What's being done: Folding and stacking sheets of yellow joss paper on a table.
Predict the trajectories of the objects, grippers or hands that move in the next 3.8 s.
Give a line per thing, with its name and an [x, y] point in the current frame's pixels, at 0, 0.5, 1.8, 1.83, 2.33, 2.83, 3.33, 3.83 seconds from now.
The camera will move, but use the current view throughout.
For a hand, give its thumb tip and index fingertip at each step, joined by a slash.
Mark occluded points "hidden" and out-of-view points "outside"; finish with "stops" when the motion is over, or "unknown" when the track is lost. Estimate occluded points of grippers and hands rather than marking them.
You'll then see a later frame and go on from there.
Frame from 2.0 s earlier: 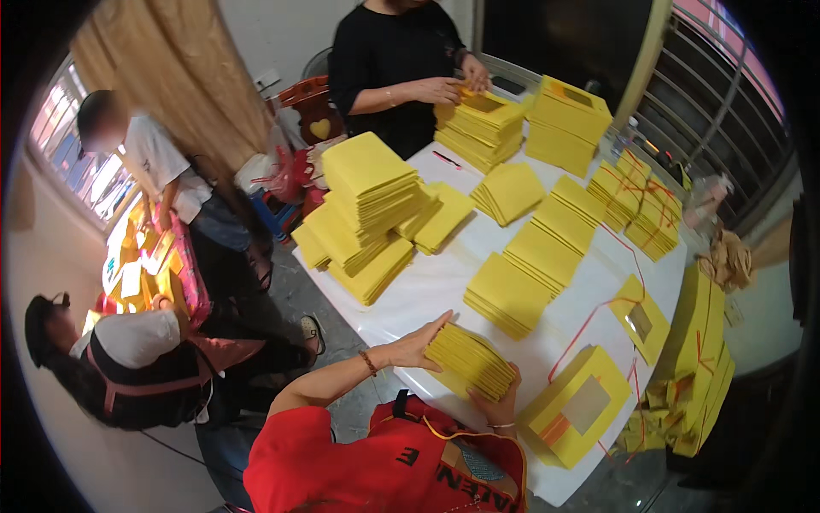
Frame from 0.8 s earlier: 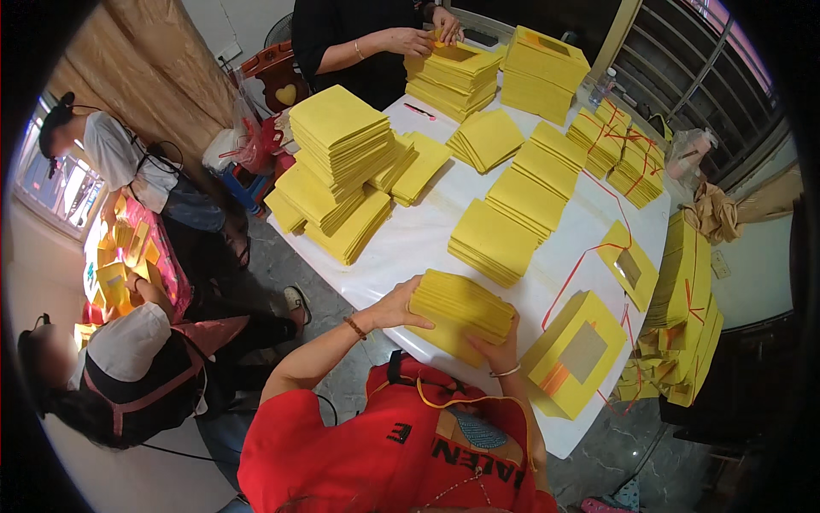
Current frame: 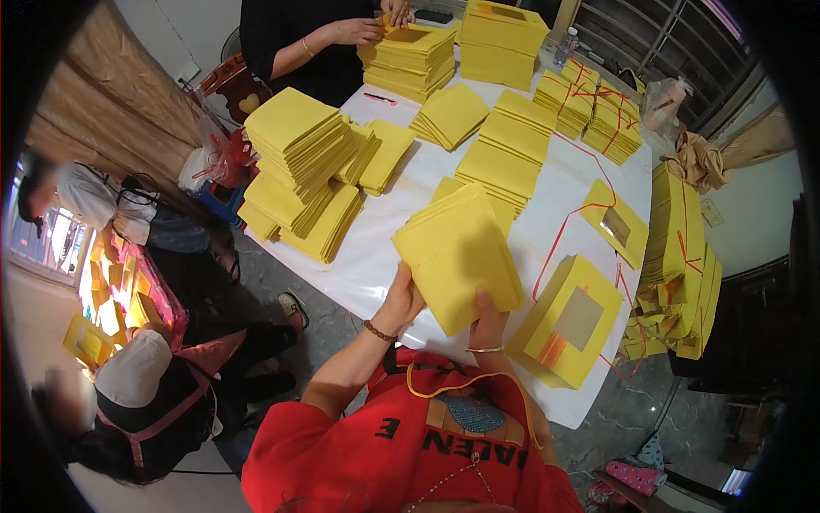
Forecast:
stack of folded yellow joss paper: [457, 259] [429, 262] [450, 298] [453, 300] stops
left hand: [413, 267]/[427, 240] [388, 262]/[415, 253] [433, 331]/[420, 257] [430, 330]/[418, 257] [433, 328]/[424, 270] stops
right hand: [478, 290]/[489, 269] [501, 290]/[501, 249] [448, 329]/[495, 280] [447, 330]/[490, 279] [453, 318]/[458, 295] [450, 326]/[468, 290] [449, 329]/[471, 290] [448, 328]/[475, 287]

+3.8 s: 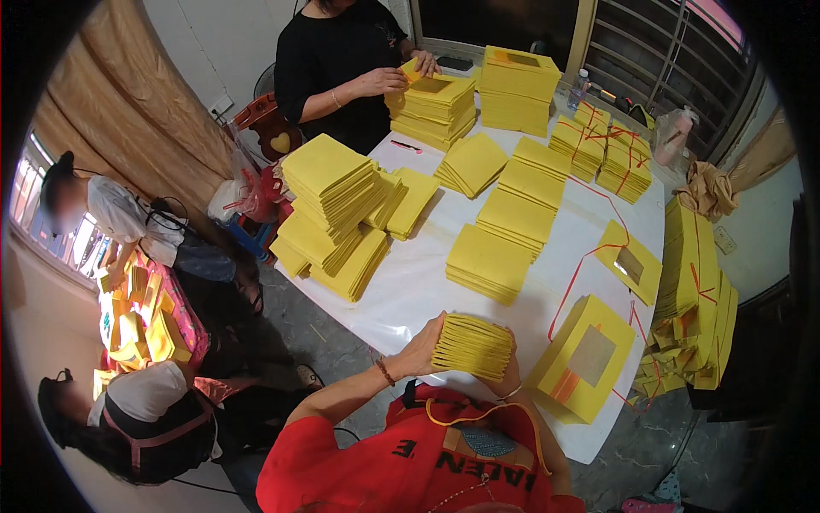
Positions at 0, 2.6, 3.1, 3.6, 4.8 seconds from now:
stack of folded yellow joss paper: [473, 346] [511, 331] [509, 332] [510, 335] [516, 345]
left hand: [454, 363]/[447, 313] [485, 316]/[488, 280] [487, 318]/[491, 283] [493, 324]/[494, 288] [512, 340]/[509, 291]

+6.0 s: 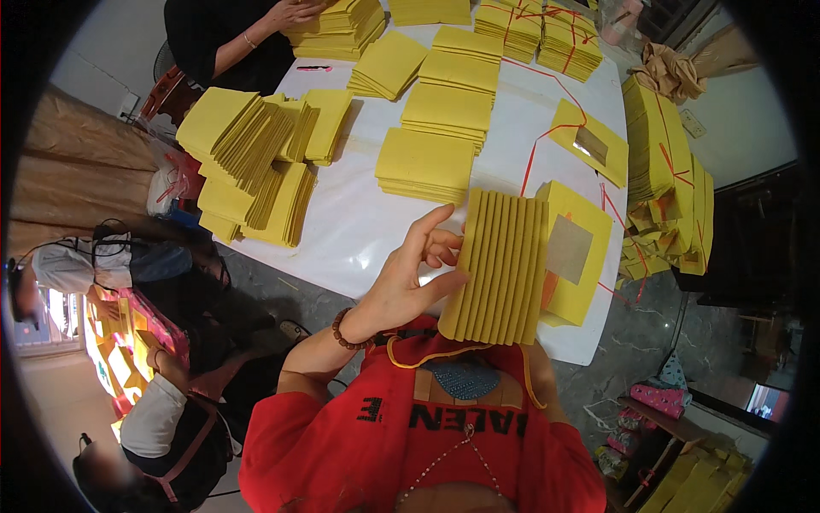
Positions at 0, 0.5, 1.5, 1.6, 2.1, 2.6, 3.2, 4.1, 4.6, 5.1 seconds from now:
stack of folded yellow joss paper: [496, 267] [429, 265] [404, 226] stops
left hand: [461, 282]/[447, 207] [407, 264]/[380, 226] [374, 237]/[373, 238] [362, 235]/[348, 242] [371, 227]/[366, 224] [391, 280]/[402, 274] [523, 294]/[525, 270] [519, 266]/[514, 251] [540, 288]/[540, 263] [530, 305]/[541, 290]
right hand: [489, 257]/[463, 228] [438, 257]/[441, 219] [428, 231]/[452, 208] [428, 230]/[453, 206] [437, 220]/[458, 206] [655, 275]/[660, 254] [590, 293]/[606, 272] [597, 270]/[582, 259] [590, 287]/[599, 264] [582, 294]/[583, 287]

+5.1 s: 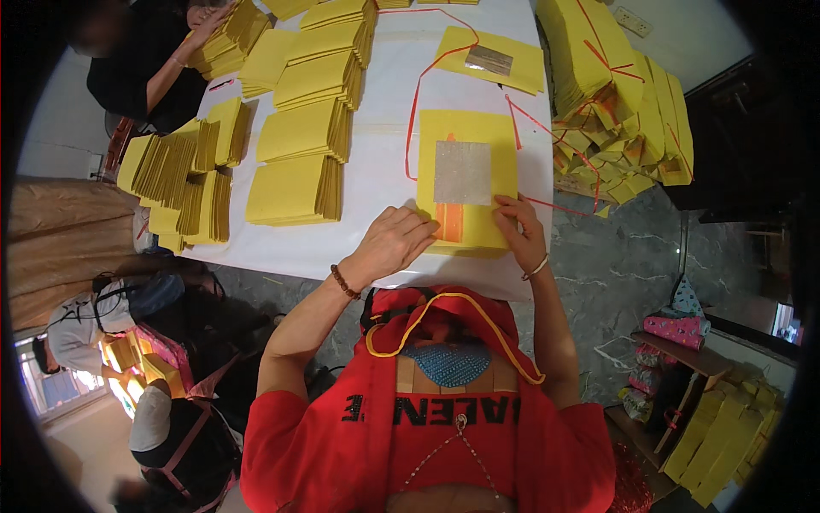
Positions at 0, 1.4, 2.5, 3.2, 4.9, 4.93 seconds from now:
left hand: [428, 244]/[434, 225] [432, 217]/[423, 218] [415, 206]/[432, 190] [424, 203]/[424, 204] [424, 206]/[414, 193] [424, 206]/[414, 193]
right hand: [498, 219]/[497, 212] [524, 213]/[496, 215] [496, 222]/[499, 200] [499, 217]/[503, 208] [498, 203]/[504, 196] [499, 203]/[504, 196]

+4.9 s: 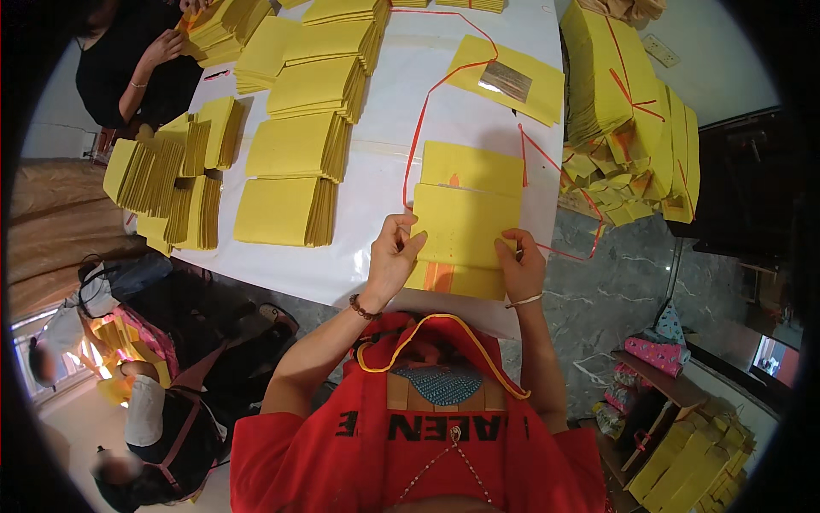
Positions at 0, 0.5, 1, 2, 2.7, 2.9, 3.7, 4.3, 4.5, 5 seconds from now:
yellow joss paper sheet with silver foil: [466, 226] [466, 225] [465, 225] [466, 226] [464, 226] [467, 224] [467, 195] [278, 206] stops
left hand: [422, 238]/[414, 223] [420, 236]/[415, 221] [478, 253]/[483, 216] [466, 245]/[472, 200] [453, 273]/[470, 222] [461, 269]/[478, 220] [472, 245]/[484, 216] [276, 222]/[287, 198] [290, 229]/[292, 199] [293, 238]/[296, 200]

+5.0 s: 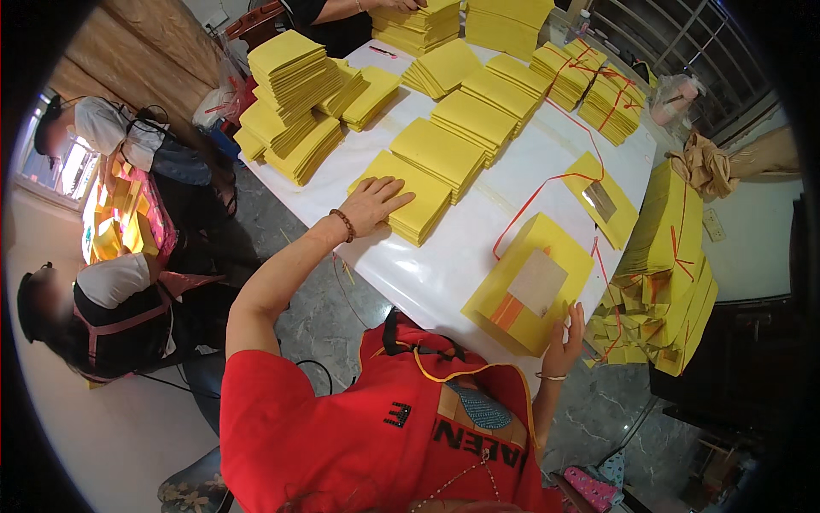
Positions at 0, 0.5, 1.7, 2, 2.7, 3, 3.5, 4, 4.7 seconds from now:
stack of folded yellow joss paper: [401, 200] [401, 200] [401, 200] [403, 198] [388, 201] [381, 206] [424, 220] [529, 234] [512, 239]
yellow joss paper sheet with silver foil: [401, 190] [405, 186] [405, 186] [408, 188] [386, 199] [371, 209] [416, 234] hidden hidden
left hand: [384, 223]/[413, 194] [374, 229]/[396, 176] [346, 165]/[368, 187] [392, 185]/[379, 194] [361, 196]/[363, 177] [355, 207]/[360, 182] [391, 217]/[399, 168] [458, 205]/[466, 162] [477, 211]/[482, 189]
right hand: [560, 322]/[573, 305] [563, 327]/[575, 310] [409, 230]/[416, 191] [419, 204]/[434, 187] [399, 214]/[414, 214] [388, 219]/[433, 200] [442, 249]/[488, 214] [540, 258]/[522, 229] [534, 251]/[512, 218]

